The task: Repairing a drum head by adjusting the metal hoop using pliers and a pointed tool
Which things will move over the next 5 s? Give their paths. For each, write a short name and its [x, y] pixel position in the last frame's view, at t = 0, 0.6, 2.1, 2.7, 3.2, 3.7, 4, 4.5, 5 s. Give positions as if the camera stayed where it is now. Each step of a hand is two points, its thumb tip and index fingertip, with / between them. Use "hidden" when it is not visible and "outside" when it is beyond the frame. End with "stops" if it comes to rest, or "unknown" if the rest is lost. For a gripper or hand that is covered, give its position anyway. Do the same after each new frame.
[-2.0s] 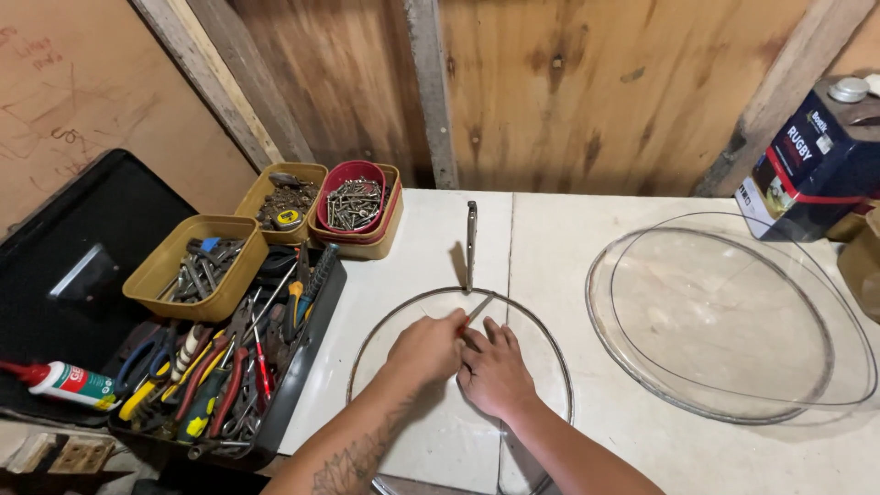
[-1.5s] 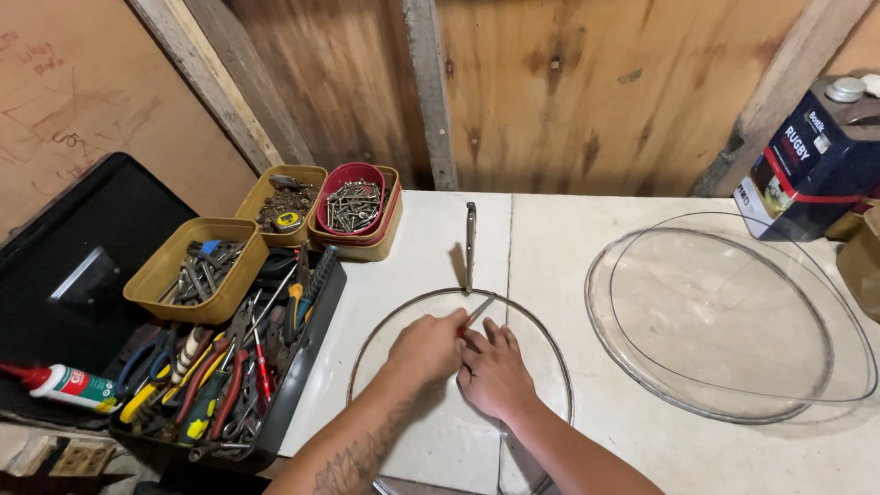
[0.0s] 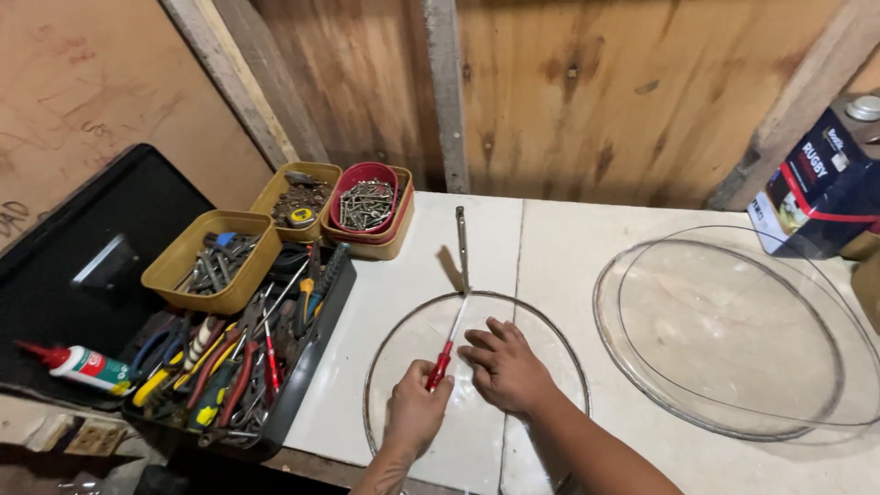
red-handled pointed tool: [445, 352] [459, 358] [477, 305] [482, 306] [489, 303] [491, 302] [481, 306] [488, 304] [518, 322]
left hand: [452, 378]/[442, 378] [464, 379]/[454, 383] [465, 321]/[469, 314] [478, 324]/[475, 304] [474, 329]/[485, 312] [474, 329]/[483, 311] [469, 320]/[476, 302] [479, 324]/[480, 305] [489, 338]/[500, 322]
right hand: [477, 366]/[460, 350] [463, 365]/[469, 338] [473, 370]/[469, 346] [473, 368]/[470, 346] [476, 369]/[477, 349] [475, 369]/[476, 348] [474, 369]/[468, 343] [475, 369]/[470, 346] [478, 366]/[475, 332]

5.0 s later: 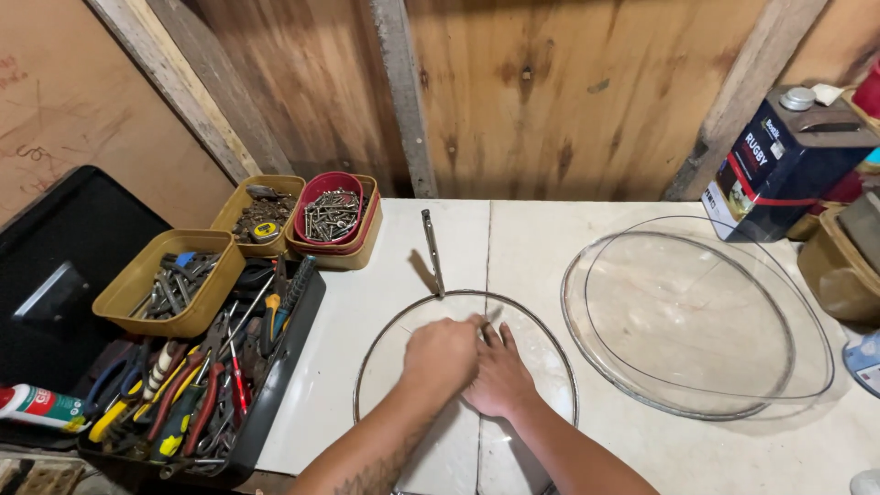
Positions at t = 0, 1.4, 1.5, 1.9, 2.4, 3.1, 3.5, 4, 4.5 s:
red-handled pointed tool: [487, 322] [453, 311] [454, 309] [457, 302] [459, 302] [466, 296] stops
left hand: [459, 340]/[469, 323] [435, 338]/[441, 322] [431, 333]/[439, 322] [443, 321]/[445, 309] [444, 324]/[449, 308] [446, 322]/[457, 310] [449, 318]/[461, 305] [448, 322]/[456, 308] [450, 318]/[464, 301]
right hand: [451, 369]/[447, 335] [446, 371]/[444, 346] [446, 371]/[442, 345] [447, 371]/[443, 349] [446, 372]/[444, 350] [446, 372]/[447, 355] stops

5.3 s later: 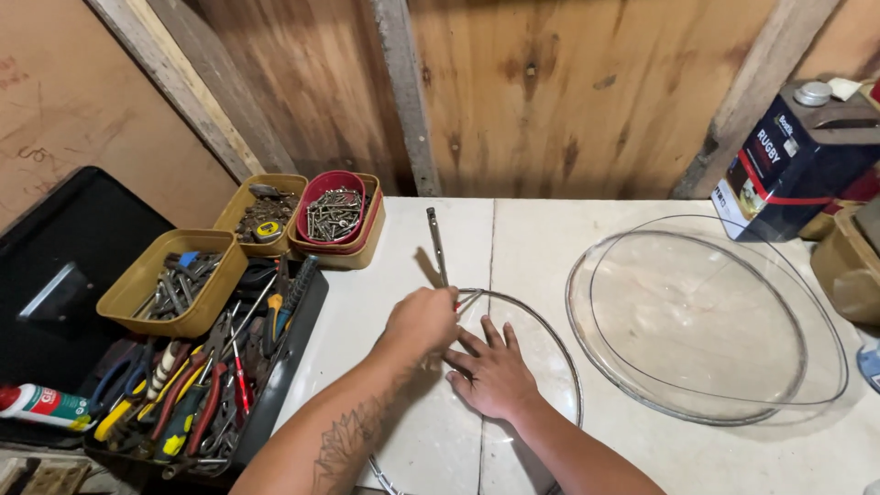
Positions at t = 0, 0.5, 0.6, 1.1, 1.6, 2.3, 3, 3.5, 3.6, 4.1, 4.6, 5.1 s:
red-handled pointed tool: [461, 308] [464, 309] [472, 304] [472, 302] [446, 334] [429, 383] [454, 396] [455, 398] [450, 405] [407, 419] [411, 417] [410, 407]
clear drum head with metal hoop and attached rod: [472, 397] [471, 399] [472, 400] [471, 398] [469, 399] [463, 438] [467, 473] [466, 476] [461, 481] outside stops
left hand: [445, 321]/[453, 313] [447, 326]/[455, 314] [451, 325]/[461, 318] [449, 328]/[460, 312] [436, 358]/[437, 345] [423, 411]/[422, 386] [444, 423]/[448, 393] [444, 432]/[445, 404] [439, 438]/[443, 408] [400, 453]/[396, 424] [402, 444]/[407, 420] [400, 427]/[400, 415]
right hand: [448, 375]/[443, 352] [449, 376]/[445, 356] [450, 375]/[451, 361] [450, 375]/[448, 360] [449, 378]/[442, 352] [440, 422]/[449, 372] [447, 444]/[460, 394] [446, 451]/[451, 404] [438, 458]/[445, 409] [406, 481]/[413, 415] [406, 481]/[412, 413] [403, 481]/[421, 404]

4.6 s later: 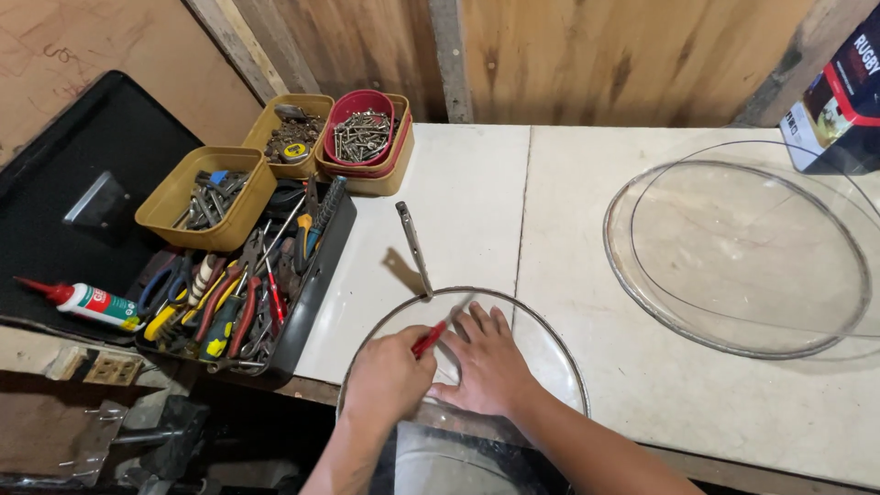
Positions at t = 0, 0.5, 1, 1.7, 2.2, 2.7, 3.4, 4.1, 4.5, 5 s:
red-handled pointed tool: [437, 331] [437, 322] [436, 319] [439, 312] [450, 306] [458, 300] [447, 310] [447, 304] [451, 304] [455, 303]
left hand: [428, 355]/[433, 335] [427, 338]/[426, 329] [422, 338]/[422, 323] [427, 327]/[423, 323] [428, 317]/[431, 312] [430, 324]/[437, 321] [431, 328]/[431, 318] [440, 300]/[429, 300] [426, 328]/[434, 315] [429, 320]/[436, 315]
right hand: [431, 392]/[438, 331] [428, 391]/[446, 323] [427, 391]/[445, 325] [425, 392]/[430, 340] stops

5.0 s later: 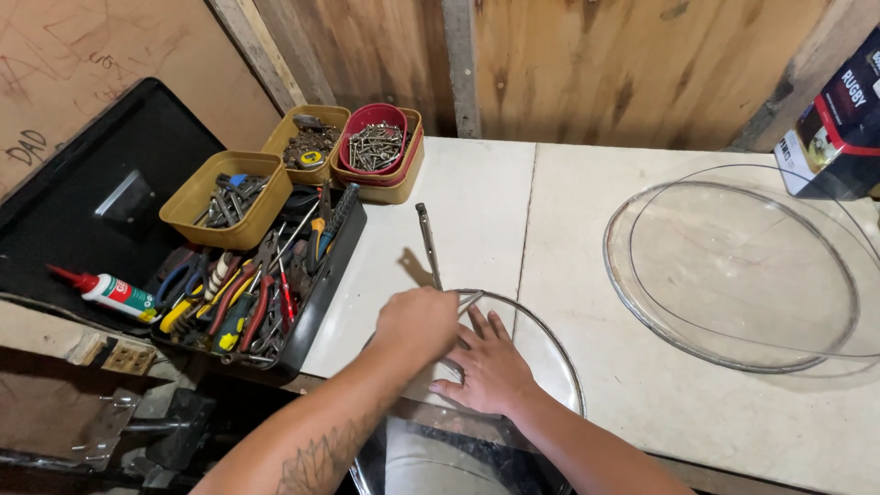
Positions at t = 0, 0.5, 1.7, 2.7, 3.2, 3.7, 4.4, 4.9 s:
red-handled pointed tool: [462, 305] [467, 303] [460, 307] [463, 308] [464, 305] [464, 304] [484, 300] [467, 301]
left hand: [437, 320]/[443, 317] [435, 329]/[444, 327] [448, 316]/[443, 320] [459, 309]/[447, 316] [451, 316]/[449, 318] [458, 311]/[450, 315] [447, 322]/[458, 324] [463, 310]/[452, 315]

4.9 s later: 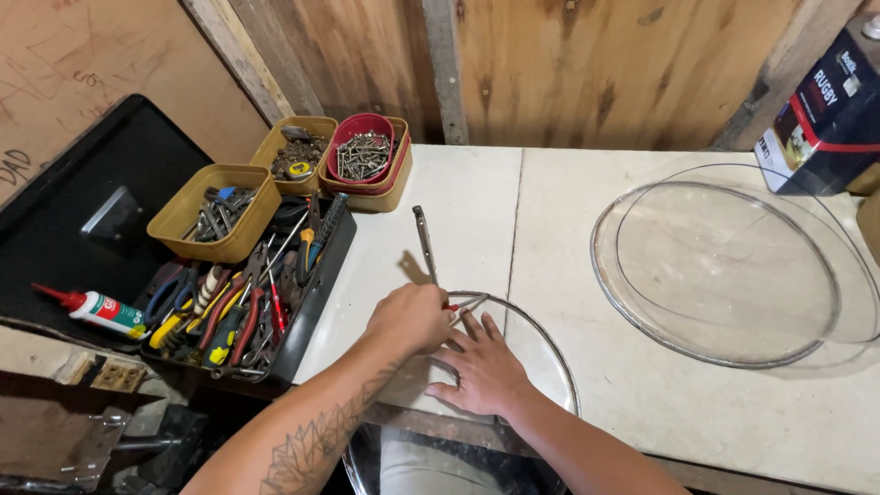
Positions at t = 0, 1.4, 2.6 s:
red-handled pointed tool: [455, 308] [476, 307] [458, 312]

